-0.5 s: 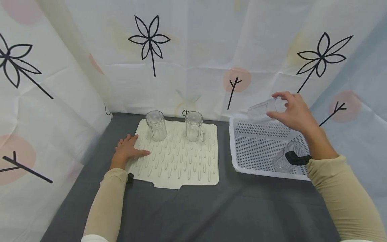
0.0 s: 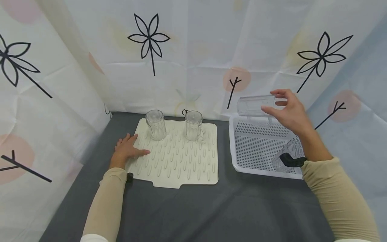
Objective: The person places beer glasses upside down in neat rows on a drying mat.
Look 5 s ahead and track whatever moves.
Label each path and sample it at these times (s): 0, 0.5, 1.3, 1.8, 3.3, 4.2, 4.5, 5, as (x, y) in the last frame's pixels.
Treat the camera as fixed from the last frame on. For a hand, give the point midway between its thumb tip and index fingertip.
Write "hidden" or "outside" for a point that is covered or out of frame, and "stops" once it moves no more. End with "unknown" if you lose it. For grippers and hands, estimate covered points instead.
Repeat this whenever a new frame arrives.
clear glass beer mug: (256, 106) (244, 108) (221, 118) (205, 124) (171, 140) (162, 145) (161, 145) (159, 145)
right hand: (268, 99) (258, 103) (234, 116) (220, 124) (183, 141) (172, 145) stops

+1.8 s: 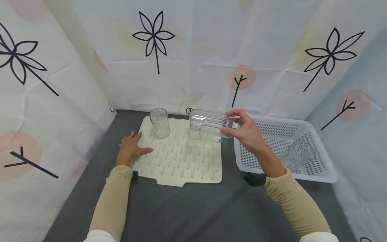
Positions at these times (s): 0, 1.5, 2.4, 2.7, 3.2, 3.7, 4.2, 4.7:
clear glass beer mug: (209, 122) (175, 138) (166, 143) (165, 143) (163, 144) (160, 144) (159, 144) (157, 144)
left hand: (144, 141) (142, 143) (137, 137) (135, 134) (145, 132) (149, 133) (151, 135) (156, 138)
right hand: (224, 122) (186, 139) (176, 143) (175, 144) (174, 144) (171, 145) (168, 143) (162, 149)

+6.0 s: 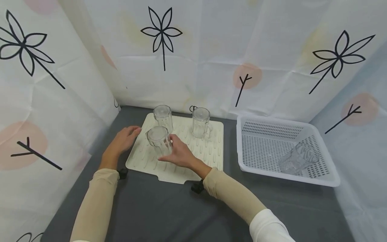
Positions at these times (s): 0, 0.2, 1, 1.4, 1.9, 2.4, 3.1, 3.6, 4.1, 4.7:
left hand: (137, 128) (137, 132) (138, 137) stops
right hand: (161, 148) (160, 146) (157, 147) (157, 147) (157, 145) (166, 136) (193, 122) (218, 117) (237, 119) (259, 119)

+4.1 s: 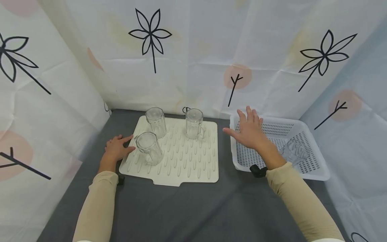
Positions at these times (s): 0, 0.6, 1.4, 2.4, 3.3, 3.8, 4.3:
clear glass beer mug: (293, 153) (293, 153) (293, 153) (287, 155) (286, 148) (280, 135) (272, 126)
right hand: (230, 119) (252, 119) (283, 132) (285, 148) (286, 140) (285, 129) (283, 123)

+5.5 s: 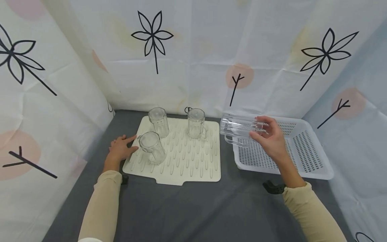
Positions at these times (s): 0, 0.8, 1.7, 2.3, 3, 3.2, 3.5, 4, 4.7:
clear glass beer mug: (241, 127) (218, 132) (198, 140) (192, 142) (192, 145) (192, 144) (191, 143) (189, 146) (192, 147)
left hand: (134, 141) (134, 141) (126, 119) (156, 123) (178, 136) (180, 136) (180, 136) (184, 139) (194, 146)
right hand: (254, 126) (230, 132) (211, 140) (205, 142) (206, 144) (206, 144) (204, 144) (196, 149) (193, 151)

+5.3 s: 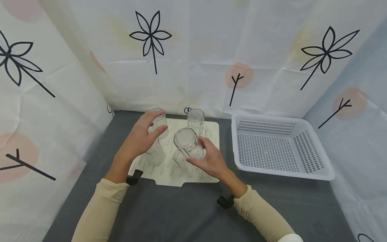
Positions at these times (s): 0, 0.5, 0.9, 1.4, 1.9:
left hand: (164, 121) (134, 121) (132, 134) (134, 141) (135, 142)

